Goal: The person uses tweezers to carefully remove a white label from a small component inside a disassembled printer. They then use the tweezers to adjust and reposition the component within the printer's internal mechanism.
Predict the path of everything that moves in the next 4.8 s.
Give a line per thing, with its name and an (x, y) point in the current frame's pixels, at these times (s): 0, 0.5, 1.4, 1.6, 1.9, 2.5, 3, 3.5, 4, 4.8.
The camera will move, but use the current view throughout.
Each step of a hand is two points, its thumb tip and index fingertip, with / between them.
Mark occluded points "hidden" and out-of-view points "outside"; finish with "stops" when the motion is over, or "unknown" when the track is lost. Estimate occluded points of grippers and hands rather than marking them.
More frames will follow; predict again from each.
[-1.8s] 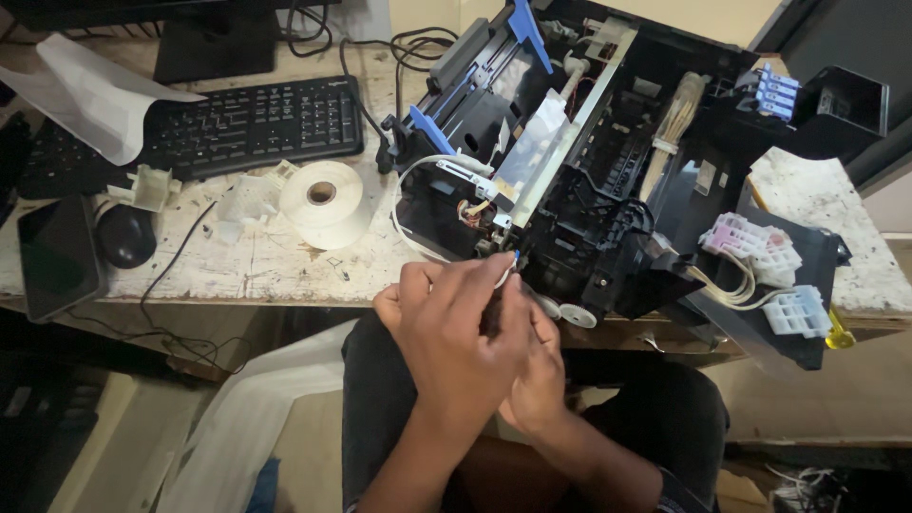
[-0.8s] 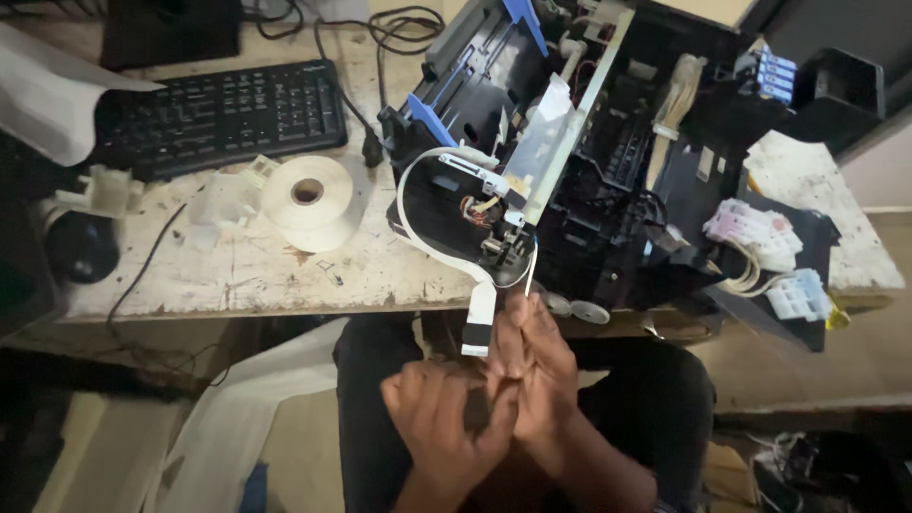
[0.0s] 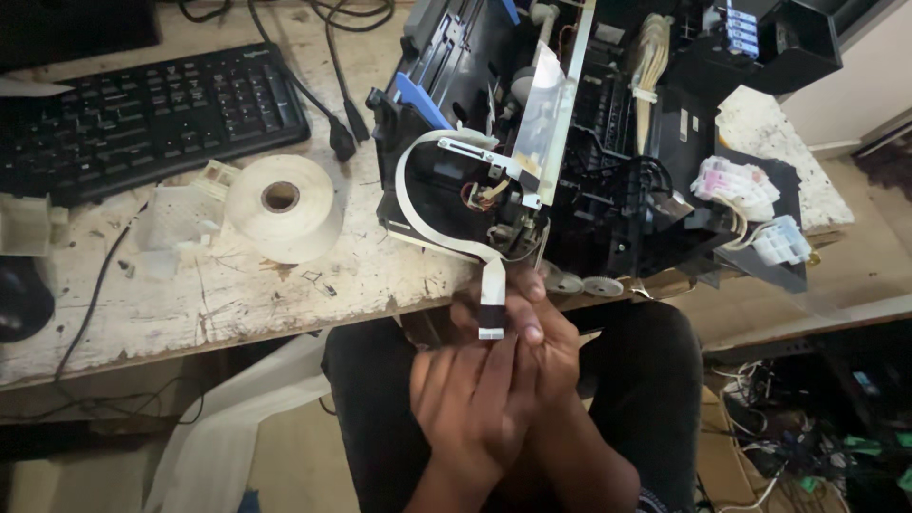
metal tweezers: (530, 288) (529, 308) (568, 318) (627, 328) (647, 327) (647, 330) (624, 345) (627, 343) (636, 310) (662, 310)
white flat ribbon cable: (463, 247) (460, 261) (392, 285) (403, 278) (431, 267) (477, 288) (472, 269) (483, 258) (504, 277) (520, 292)
left hand: (527, 343)/(511, 328) (534, 337)/(521, 328) (439, 367)/(436, 367) (423, 313)/(384, 273) (453, 293)/(430, 289) (563, 266)/(538, 263) (548, 259)/(541, 256) (549, 260)/(539, 244) (575, 279)/(565, 267) (568, 251)/(555, 257)
right hand: (540, 282)/(536, 296) (549, 288)/(525, 290) (540, 329)/(527, 306) (600, 318)/(641, 329) (614, 316)/(666, 319) (612, 311)/(679, 326) (588, 320)/(644, 337) (594, 316)/(652, 337) (604, 289)/(657, 305) (618, 281)/(656, 299)

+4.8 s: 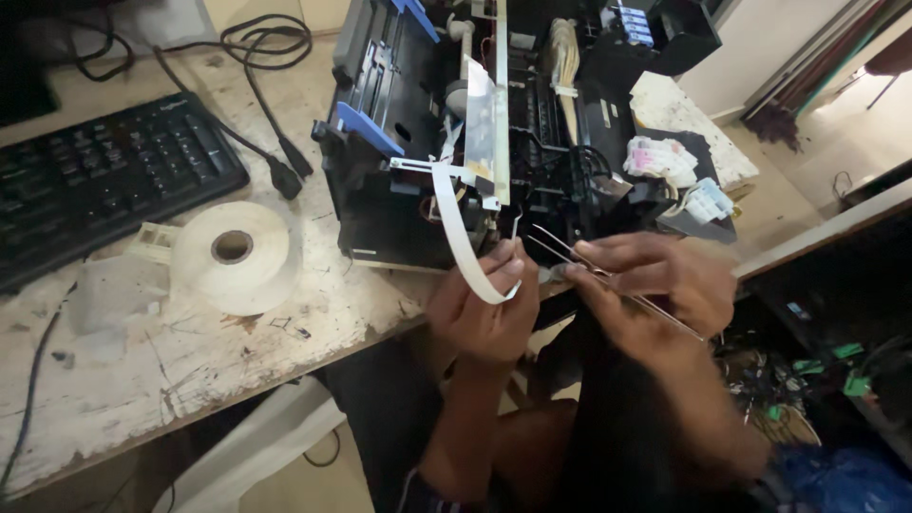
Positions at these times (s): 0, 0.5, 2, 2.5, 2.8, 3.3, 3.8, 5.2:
metal tweezers: (620, 285) (615, 174) (578, 197) (572, 195) (572, 204) (584, 207) (567, 222) (577, 208)
white flat ribbon cable: (490, 296) (490, 290) (491, 280) (484, 283) (484, 276) (469, 267) (475, 258) (485, 249)
left hand: (525, 249)/(516, 257) (522, 246)/(513, 259) (523, 247)/(517, 257) (527, 248)/(512, 258) (518, 289)/(505, 258) (508, 269)/(496, 257) (514, 262)/(485, 249) (517, 251)/(478, 244)
right hand: (575, 268)/(613, 276) (583, 205)/(608, 189) (563, 228)/(564, 201) (552, 216)/(551, 203) (553, 211)/(551, 204) (548, 221)/(575, 212) (567, 217)/(533, 208) (556, 217)/(566, 207)

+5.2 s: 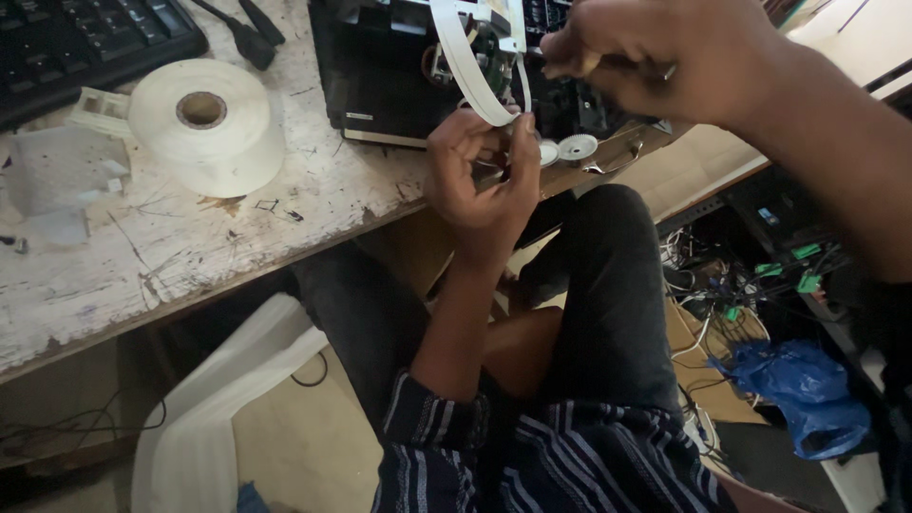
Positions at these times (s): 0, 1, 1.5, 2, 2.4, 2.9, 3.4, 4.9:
metal tweezers: (598, 61) (603, 117) (597, 124) (596, 125) (609, 46) (608, 42) (607, 37) (591, 54)
white flat ribbon cable: (496, 117) (480, 139) (475, 147) (475, 147) (476, 124) (495, 127) stops
left hand: (528, 123)/(490, 109) (537, 124)/(497, 104) (533, 129)/(498, 110) (538, 127)/(496, 109) (525, 158)/(494, 98) (522, 133)/(520, 110) stops
right hand: (574, 75)/(588, 59) (604, 112)/(611, 109) (589, 136)/(615, 123) (583, 135)/(612, 124) (581, 67)/(610, 52) (584, 65)/(596, 48) (591, 68)/(583, 43) (588, 75)/(579, 59)

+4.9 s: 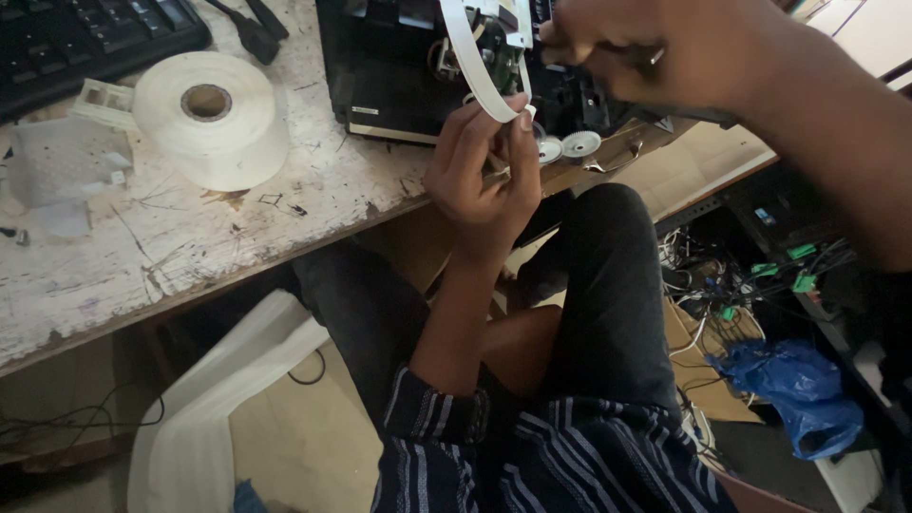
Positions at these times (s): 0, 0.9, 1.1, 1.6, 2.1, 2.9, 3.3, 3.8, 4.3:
metal tweezers: (596, 46) (609, 51) (610, 51) (613, 53) (612, 46) (612, 29) (610, 30) (607, 31) hidden
right hand: (593, 67)/(583, 51) (591, 74)/(596, 51) (590, 70)/(600, 58) (590, 77)/(591, 58) (595, 71)/(602, 59) (584, 48)/(581, 35) unknown

